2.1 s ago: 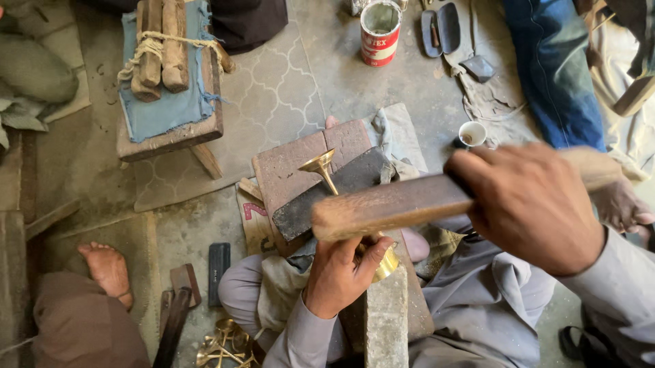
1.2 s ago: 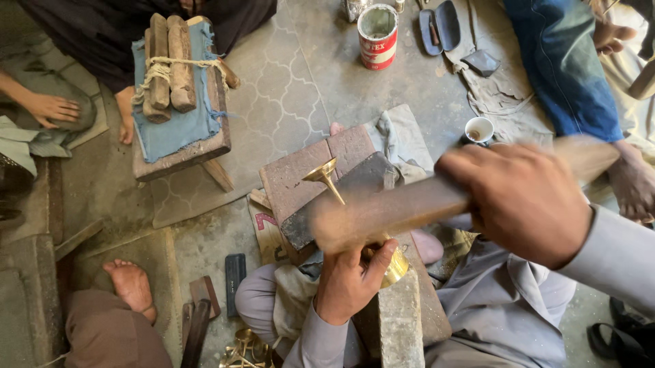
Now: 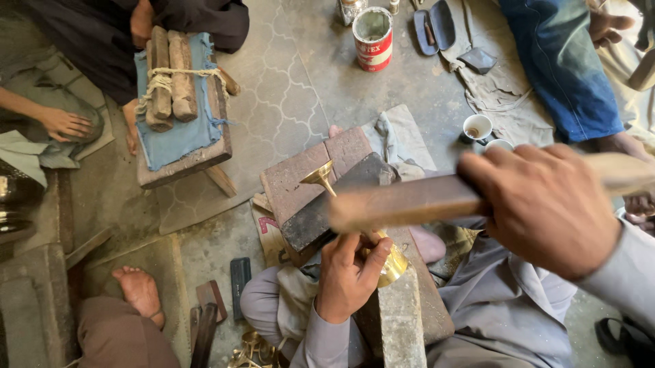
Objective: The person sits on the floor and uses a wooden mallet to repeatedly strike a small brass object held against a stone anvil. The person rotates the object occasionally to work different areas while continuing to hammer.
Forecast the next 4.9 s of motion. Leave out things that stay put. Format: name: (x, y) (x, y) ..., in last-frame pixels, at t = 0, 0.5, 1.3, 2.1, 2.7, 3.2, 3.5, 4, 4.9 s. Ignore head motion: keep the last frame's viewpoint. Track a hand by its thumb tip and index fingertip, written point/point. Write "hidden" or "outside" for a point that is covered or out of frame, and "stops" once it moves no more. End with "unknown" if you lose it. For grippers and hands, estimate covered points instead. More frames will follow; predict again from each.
long wooden mallet stick: (471, 194) (570, 236) (563, 224) (385, 134) (387, 138) (395, 129) (405, 144) (403, 156) (406, 153)
small metal chisel: (372, 238) (289, 320) (315, 242) (345, 217) (344, 220) (345, 217) (345, 218) (347, 221) (350, 223)
left hand: (385, 241)/(373, 237) (304, 315)/(292, 309) (333, 254)/(317, 231) (355, 224)/(350, 210) (353, 228)/(351, 210) (352, 227)/(354, 205) (351, 225)/(354, 205) (351, 229)/(356, 207) (352, 229)/(360, 208)
right hand: (476, 192)/(474, 168) (544, 248)/(564, 251) (530, 243)/(543, 227) (398, 157)/(377, 116) (415, 156)/(392, 128) (415, 154)/(395, 122) (419, 151)/(400, 126) (418, 155)/(399, 133) (431, 159)/(405, 134)

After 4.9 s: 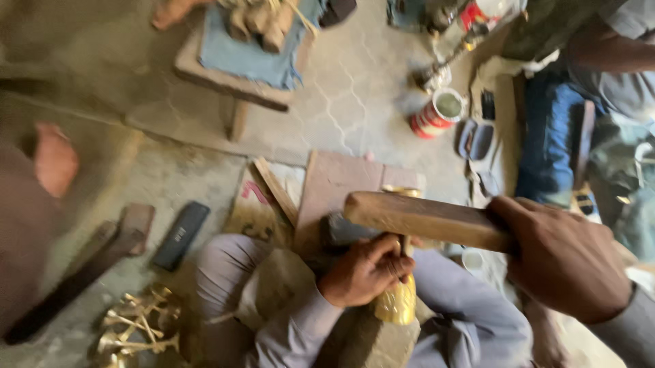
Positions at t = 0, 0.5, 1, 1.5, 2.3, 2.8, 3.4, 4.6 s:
small metal chisel: (405, 256) (404, 254) (403, 256) (403, 256) (403, 259) (405, 260) (406, 264) (405, 269)
left hand: (412, 263)/(418, 247) (412, 263)/(415, 250) (410, 263)/(414, 251) (410, 267)/(416, 252) (410, 267)/(417, 253) (410, 271)/(420, 255) (411, 273)/(419, 250) (412, 273)/(421, 262)
right hand: (508, 246)/(496, 215) (495, 245)/(480, 207) (492, 245)/(479, 208) (500, 239)/(490, 214) (514, 252)/(504, 228) (509, 245)/(497, 223) (500, 240)/(490, 211) (518, 256)/(507, 234)

